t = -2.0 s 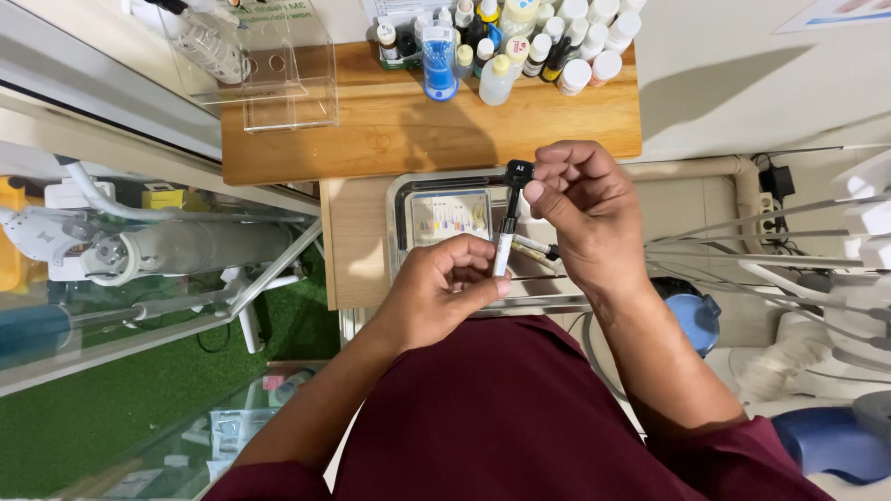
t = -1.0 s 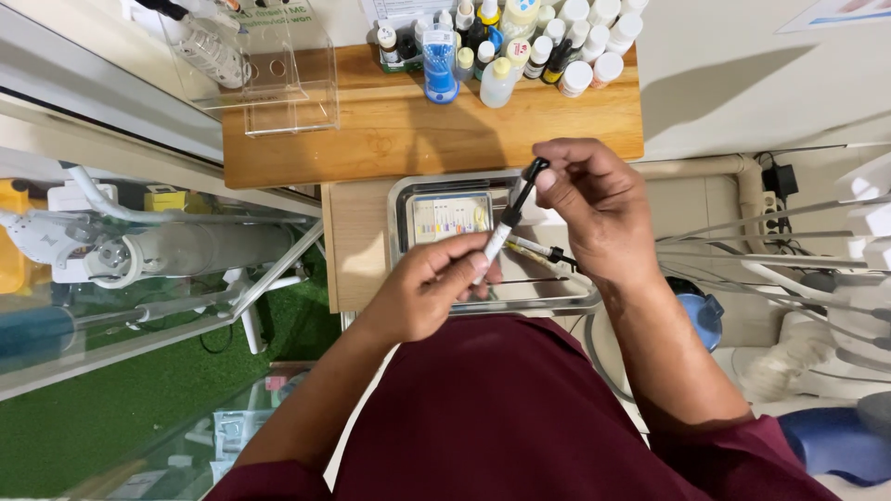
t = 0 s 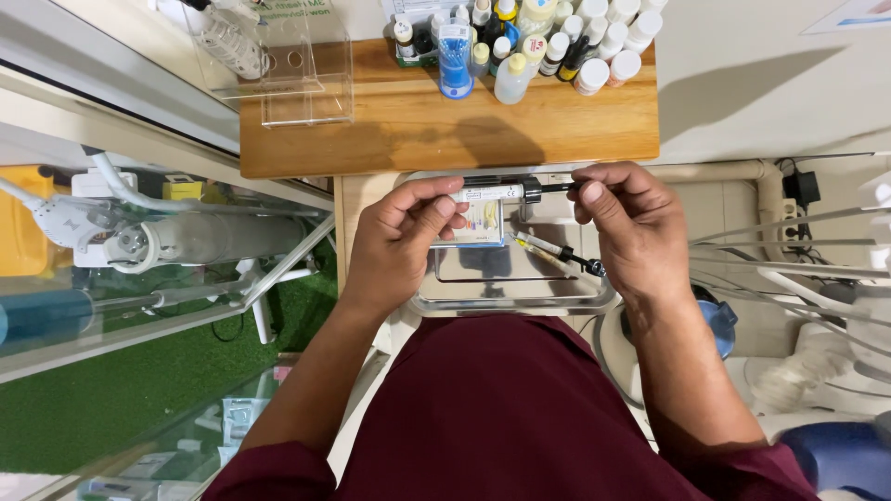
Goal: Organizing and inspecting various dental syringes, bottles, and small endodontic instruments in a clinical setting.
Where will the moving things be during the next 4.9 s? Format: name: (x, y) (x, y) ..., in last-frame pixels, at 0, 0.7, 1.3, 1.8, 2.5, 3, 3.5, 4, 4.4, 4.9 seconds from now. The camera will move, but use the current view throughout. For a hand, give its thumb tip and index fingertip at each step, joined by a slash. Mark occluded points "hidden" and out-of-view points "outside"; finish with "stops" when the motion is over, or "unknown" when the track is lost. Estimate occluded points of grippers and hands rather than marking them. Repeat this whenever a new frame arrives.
white composite syringe with black screw plunger (A2): (518, 191) (516, 188) (514, 187) (515, 188) (514, 191) (514, 194) (529, 203) (571, 225) (564, 221) (553, 213)
left hand: (448, 205)/(459, 188) (447, 203)/(457, 183) (444, 200)/(456, 180) (441, 197)/(453, 182) (441, 199)/(453, 183) (440, 198)/(452, 184) (445, 210)/(457, 194) (463, 241)/(480, 211) (462, 237)/(476, 207) (459, 231)/(473, 201)
right hand: (588, 190)/(583, 179) (583, 193)/(589, 183) (581, 191)/(587, 183) (570, 200)/(576, 170) (577, 197)/(575, 179) (577, 200)/(576, 187) (602, 204)/(605, 193) (669, 234)/(675, 227) (654, 231)/(664, 223) (636, 221)/(646, 214)

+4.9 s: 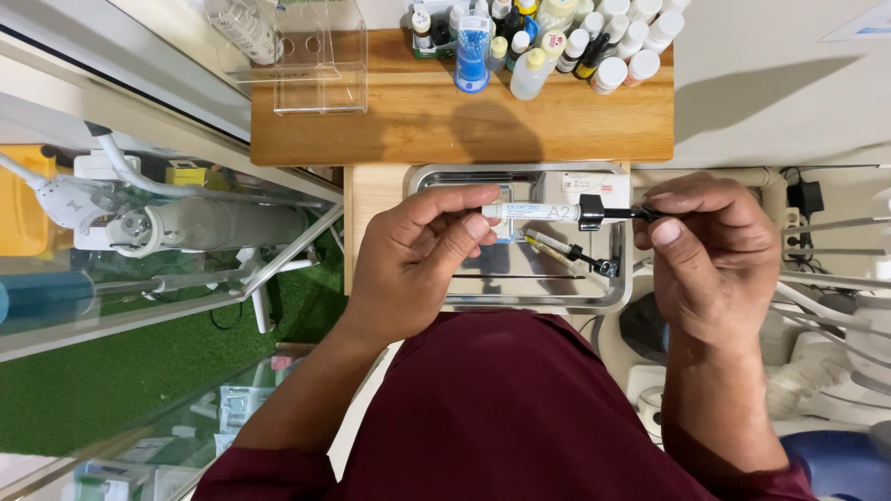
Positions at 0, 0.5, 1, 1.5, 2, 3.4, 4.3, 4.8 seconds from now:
white composite syringe with black screw plunger (A2): (575, 212) (577, 215) (572, 214) (578, 218) (575, 218) outside outside outside
left hand: (478, 226)/(493, 196) (481, 231)/(490, 202) (472, 223)/(483, 202) (481, 228)/(490, 205) (482, 233)/(489, 204) (315, 159)/(339, 148) (307, 166)/(332, 154) (319, 168)/(342, 158)
right hand: (660, 223)/(670, 215) (664, 222)/(685, 211) (642, 235)/(664, 200) (656, 233)/(660, 220) (659, 232)/(677, 219) outside outside outside

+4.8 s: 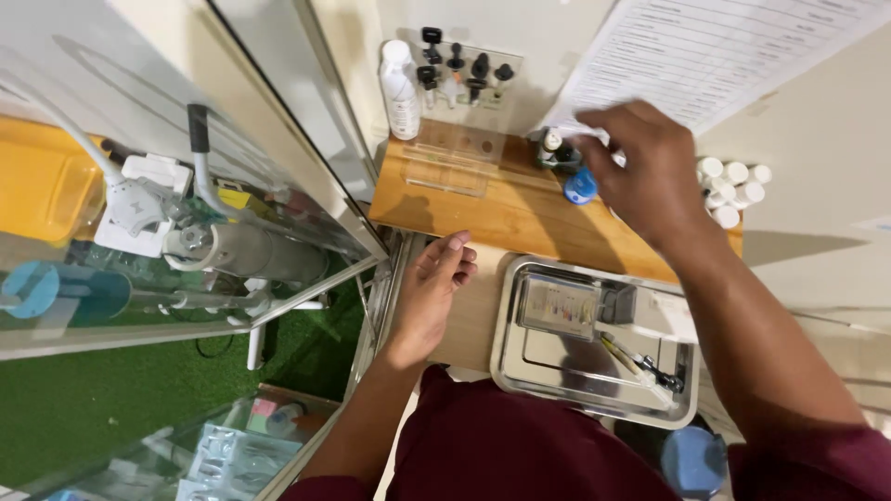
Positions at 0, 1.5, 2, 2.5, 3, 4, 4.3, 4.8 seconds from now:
white composite syringe with black screw plunger: hidden (671, 360) (700, 344) (692, 323) stops
left hand: (457, 245)/(470, 239) (610, 310)/(607, 301) (651, 336)/(659, 316) (627, 321)/(638, 297) (623, 316)/(631, 295) stops
right hand: (573, 141)/(578, 117) (702, 383)/(701, 371) (738, 366)/(741, 349) (759, 347)/(763, 329) (748, 350)/(757, 326) (762, 347)/(761, 333) (759, 346)/(757, 332) (747, 353)/(758, 321)

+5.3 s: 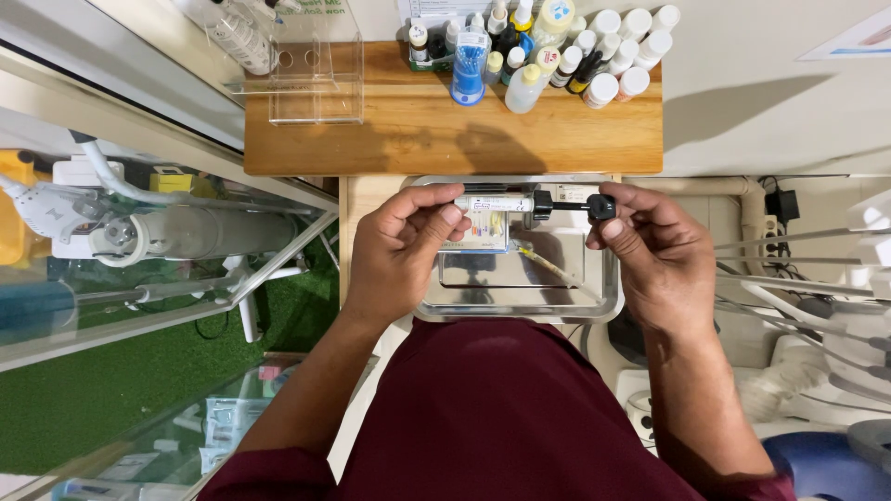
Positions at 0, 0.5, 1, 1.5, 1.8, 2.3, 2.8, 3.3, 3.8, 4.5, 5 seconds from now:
white composite syringe with black screw plunger: (535, 205) (535, 207) (536, 209) (536, 211) (536, 208) (535, 204) (538, 205) (536, 209) (527, 212) (481, 205) (345, 136)
left hand: (453, 214)/(460, 194) (453, 216)/(460, 198) (454, 218)/(461, 199) (454, 218)/(459, 200) (455, 218)/(463, 197) (455, 218)/(460, 194) (455, 220)/(460, 198) (454, 221)/(459, 198) (448, 227)/(451, 206) (451, 263)/(440, 254) (360, 202)/(351, 188)
right hand: (607, 224)/(610, 192) (609, 221)/(603, 199) (611, 219)/(603, 207) (612, 216)/(605, 204) (610, 217)/(608, 196) (604, 229)/(612, 188) (608, 225)/(613, 188) (607, 225)/(608, 193) (603, 226)/(600, 198) (531, 173)/(528, 137) (348, 81)/(343, 61)

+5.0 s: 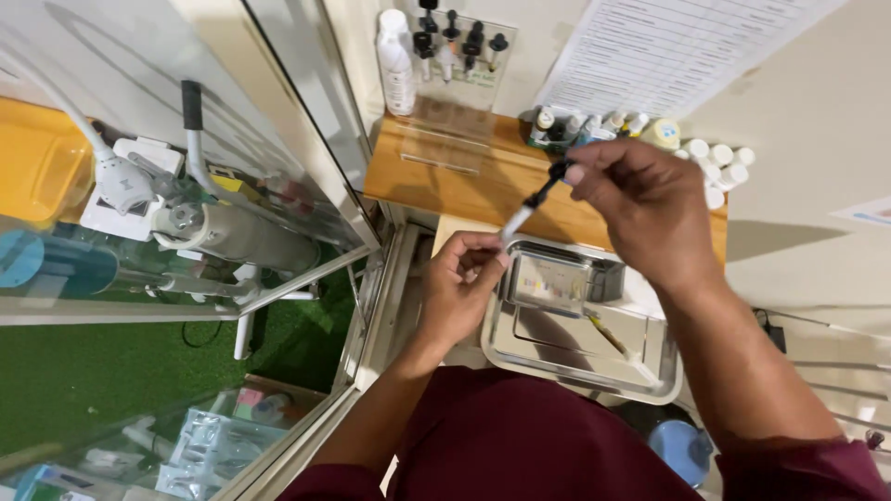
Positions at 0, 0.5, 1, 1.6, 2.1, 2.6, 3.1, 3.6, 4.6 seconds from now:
white composite syringe with black screw plunger: (530, 206) (533, 34) (525, 37) (476, 135) (427, 101) (423, 93) (489, 108) (475, 88) (455, 23)
slim black syringe with orange label: (448, 45) (448, 45) (448, 45) (448, 45) (462, 48) outside (464, 45) (444, 91) (400, 143)
left hand: (504, 259)/(497, 245) (440, 263)/(434, 254) (435, 260)/(429, 250) (478, 160)/(463, 146) (432, 127)/(421, 109) (426, 116)/(417, 103) (487, 136)/(481, 128) (465, 135)/(456, 111) (417, 168)/(415, 152)
right hand: (578, 172)/(577, 156) outside outside (500, 101)/(498, 90) (473, 34)/(468, 11) outside (515, 81)/(492, 47) (495, 37)/(494, 30) outside

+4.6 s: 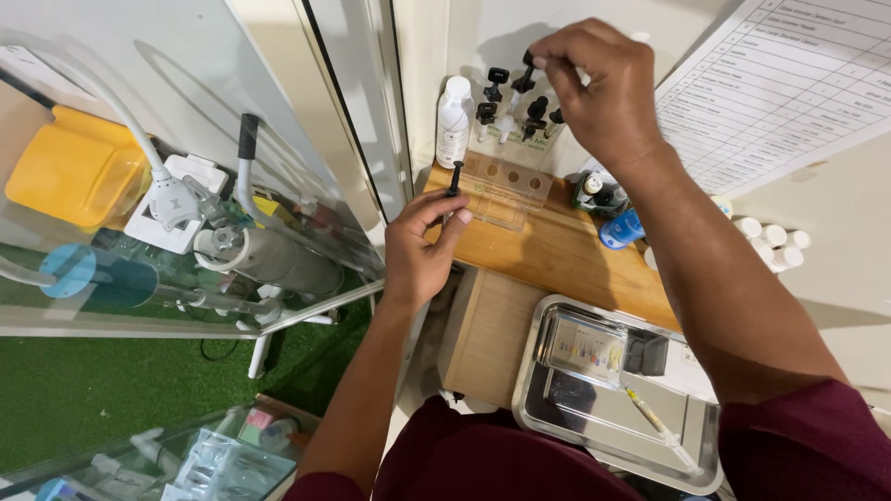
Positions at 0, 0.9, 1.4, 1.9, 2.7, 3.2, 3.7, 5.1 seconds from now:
white composite syringe with black screw plunger (A2): (530, 129) (530, 129) (530, 129) (530, 129) (530, 129) (530, 129) (547, 122) (504, 177)
white composite syringe with black screw plunger: (521, 88) (515, 98) (515, 98) (522, 106) (526, 100) stops
slim black syringe with orange label: (454, 189) (453, 188) (462, 191) (464, 200) (457, 198) (468, 203) stops
left hand: (467, 214)/(466, 198) (467, 211)/(464, 195) (475, 215)/(474, 201) (476, 222)/(476, 209) (469, 221)/(469, 207) (474, 223)/(456, 218) (471, 220)/(455, 200) (505, 207)/(496, 192)
right hand: (553, 58)/(536, 51) (555, 72)/(563, 65) (588, 104)/(587, 97) (528, 88)/(536, 68) (594, 81)/(589, 67) (573, 107)/(567, 87) (554, 123)/(556, 110) (569, 93)/(568, 92)

